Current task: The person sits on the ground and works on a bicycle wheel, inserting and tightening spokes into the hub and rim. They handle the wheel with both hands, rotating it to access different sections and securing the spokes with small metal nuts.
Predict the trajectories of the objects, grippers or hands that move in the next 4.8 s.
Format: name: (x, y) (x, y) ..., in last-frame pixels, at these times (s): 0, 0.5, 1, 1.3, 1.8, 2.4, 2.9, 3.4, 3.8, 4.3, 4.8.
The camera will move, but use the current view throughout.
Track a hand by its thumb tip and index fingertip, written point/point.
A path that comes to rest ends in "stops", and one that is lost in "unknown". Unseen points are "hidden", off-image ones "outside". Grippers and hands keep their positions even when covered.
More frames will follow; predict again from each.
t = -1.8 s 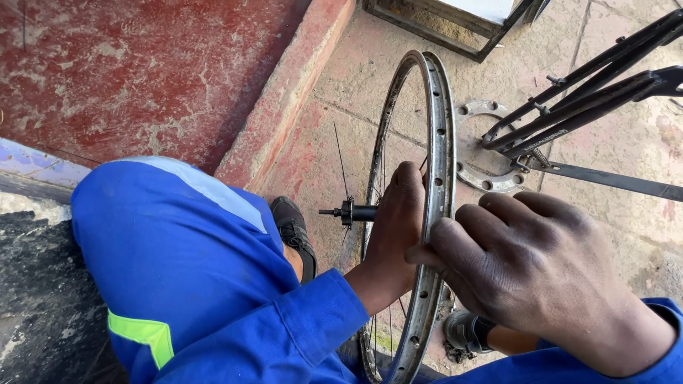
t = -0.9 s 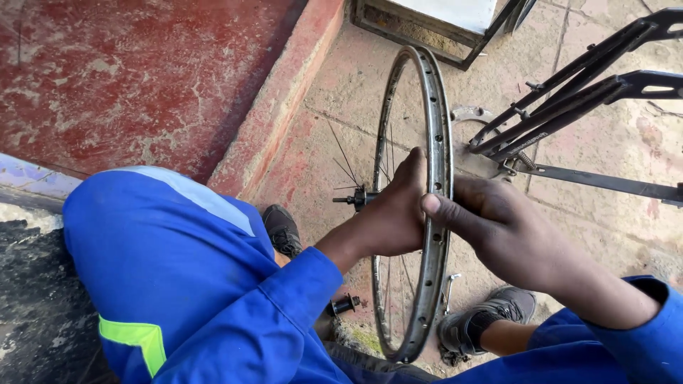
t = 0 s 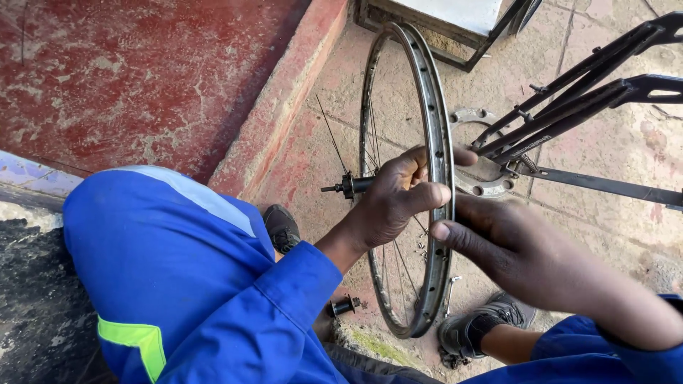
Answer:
partly spoked metal bicycle wheel: (407, 182) (408, 185) (408, 186) (410, 187) (411, 188) (414, 189) (413, 190) (414, 191) (413, 190) (414, 194) (417, 196)
small metal spoke nut: hidden (499, 152) (486, 154) (479, 165) (462, 179) (460, 183) (461, 186) (462, 188) hidden hidden hidden
left hand: (444, 195)/(470, 161) (453, 204)/(480, 166) (454, 209)/(482, 184) (455, 213)/(485, 188) (458, 214)/(472, 197) (461, 222)/(477, 200) (465, 222)/(480, 199) (466, 225)/(483, 198) (466, 224)/(474, 209) (469, 230)/(477, 219) (474, 238)/(478, 228)
right hand: (435, 232)/(461, 251) (519, 153)/(505, 147) (510, 155)/(485, 144) (485, 165)/(481, 159) (469, 172)/(471, 177) (471, 178)/(474, 183) (472, 177)/(472, 184) (467, 186)/(472, 194) (471, 186)/(473, 187) (475, 196)/(482, 190) (484, 210)/(490, 205)

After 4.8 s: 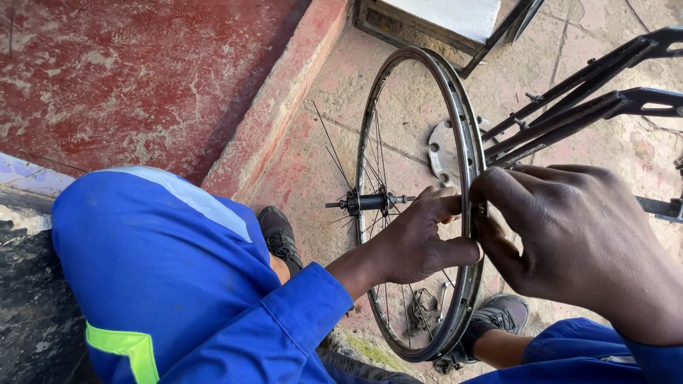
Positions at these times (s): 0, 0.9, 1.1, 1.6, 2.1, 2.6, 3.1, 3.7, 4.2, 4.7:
left hand: (476, 248)/(480, 238) (480, 249)/(483, 237) (480, 254)/(475, 241) (478, 255)/(473, 242) (480, 257)/(476, 244) (481, 258)/(490, 234) (471, 214)/(480, 205) (470, 225)/(473, 215) (477, 246)/(488, 210) (474, 255)/(487, 227)
right hand: (487, 220)/(493, 215) (484, 221)/(484, 217) (481, 226)/(483, 219) (485, 223)/(485, 214) (484, 231)/(487, 222) (479, 223)/(487, 219) (483, 212)/(484, 213) (496, 221)/(487, 214) (488, 222)/(486, 212) (467, 215)/(484, 217)

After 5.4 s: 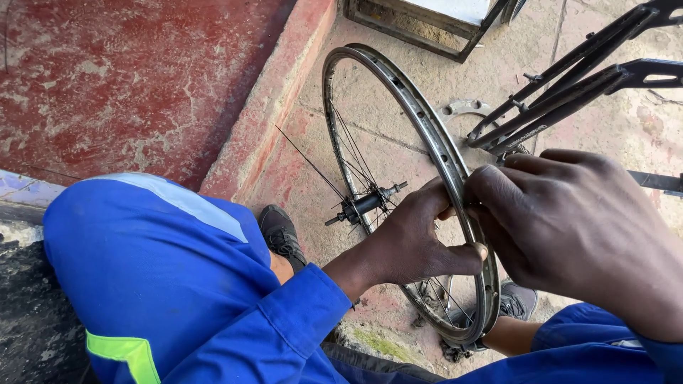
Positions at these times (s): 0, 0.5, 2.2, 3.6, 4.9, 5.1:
partly spoked metal bicycle wheel: (411, 195) (415, 195) (417, 198) (417, 201) (425, 201) (426, 203)
left hand: (478, 255)/(466, 222) (479, 259)/(483, 219) (482, 266)/(499, 221) (477, 269)/(497, 229) (478, 278)/(484, 246) (480, 279)/(501, 246)
right hand: (469, 209)/(498, 210) (472, 216)/(477, 196) (474, 223)/(490, 213) unknown

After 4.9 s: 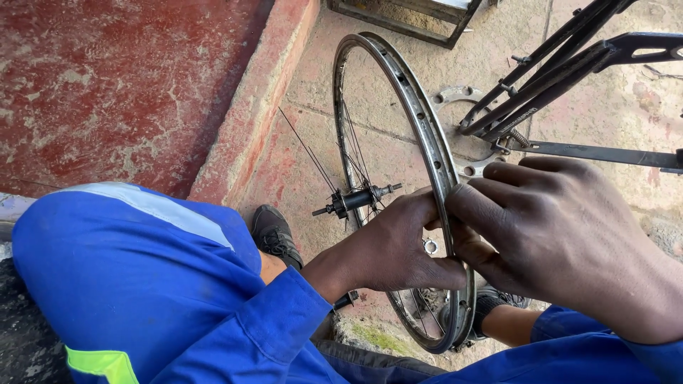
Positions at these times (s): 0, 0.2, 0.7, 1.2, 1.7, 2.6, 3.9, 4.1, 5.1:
partly spoked metal bicycle wheel: (403, 193) (404, 195) (403, 194) (402, 191) (394, 188) stops
left hand: (459, 270)/(464, 237) (461, 271)/(482, 236) (462, 271)/(481, 233) (456, 265)/(461, 233) (445, 243)/(461, 204) (426, 180)/(387, 172) (426, 227)/(431, 216) (430, 228)/(432, 216) (425, 232)/(430, 222)
right hand: (451, 216)/(467, 213) (465, 224)/(465, 217) (461, 221)/(471, 222) (447, 215)/(465, 210) (455, 223)/(468, 198) (461, 249)/(467, 242) (450, 240)/(474, 236) (443, 235)/(478, 240) (451, 245)/(474, 249)

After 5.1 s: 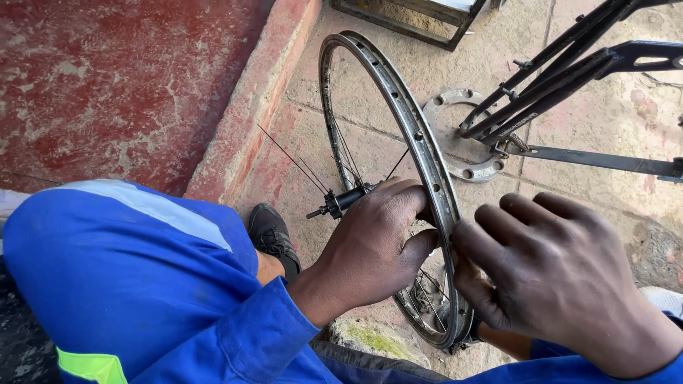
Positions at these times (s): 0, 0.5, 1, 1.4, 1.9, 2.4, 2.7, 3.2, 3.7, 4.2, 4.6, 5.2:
partly spoked metal bicycle wheel: (396, 191) (399, 192) (386, 199) (403, 173) (391, 128) (391, 101) (387, 98) (397, 96) (397, 99) (403, 102) (407, 102) (395, 94)
left hand: (428, 234)/(433, 225) (427, 240)/(436, 224) (395, 140)/(371, 132) (457, 184)/(462, 150) (386, 108)/(352, 101) (392, 28)/(371, 23) (385, 27)/outside (408, 75)/(387, 70) (407, 75)/(385, 73) (415, 89)/(389, 82) (418, 93)/(392, 86) (407, 77)/(380, 73)
right hand: (454, 249)/(477, 253) (448, 254)/(479, 252) (423, 288)/(451, 277) (481, 160)/(488, 189) (411, 127)/(420, 134) (404, 125)/(412, 133) (402, 119)/(398, 123) (382, 125)/(383, 126) (410, 134)/(397, 131) (417, 131)/(395, 140) (417, 132)/(412, 136) (432, 72)/(422, 81)

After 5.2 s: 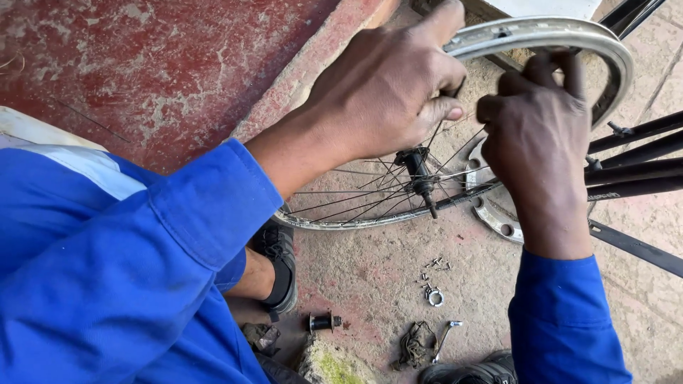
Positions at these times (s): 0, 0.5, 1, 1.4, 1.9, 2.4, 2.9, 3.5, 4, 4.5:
partly spoked metal bicycle wheel: (444, 130) (440, 121) (425, 120) (429, 121) (429, 121) (439, 126) (447, 137) (447, 166) (444, 149) (451, 146)
left hand: (464, 115)/(429, 102) (455, 88)/(428, 85) (445, 72)/(438, 69) (453, 78)/(440, 81) (458, 82)/(436, 87) (469, 35)/outside (459, 109)/(493, 75) (490, 110)/(509, 125) (451, 146)/(482, 104) (458, 131)/(486, 100)
right hand: (499, 113)/(483, 120) (467, 127)/(444, 143) (471, 129)/(457, 144) (432, 140)/(463, 125) (403, 184)/(404, 159) (421, 153)/(426, 160) (459, 142)/(448, 152) (488, 140)/(481, 143) (478, 138)/(471, 140) (473, 134)/(474, 150)

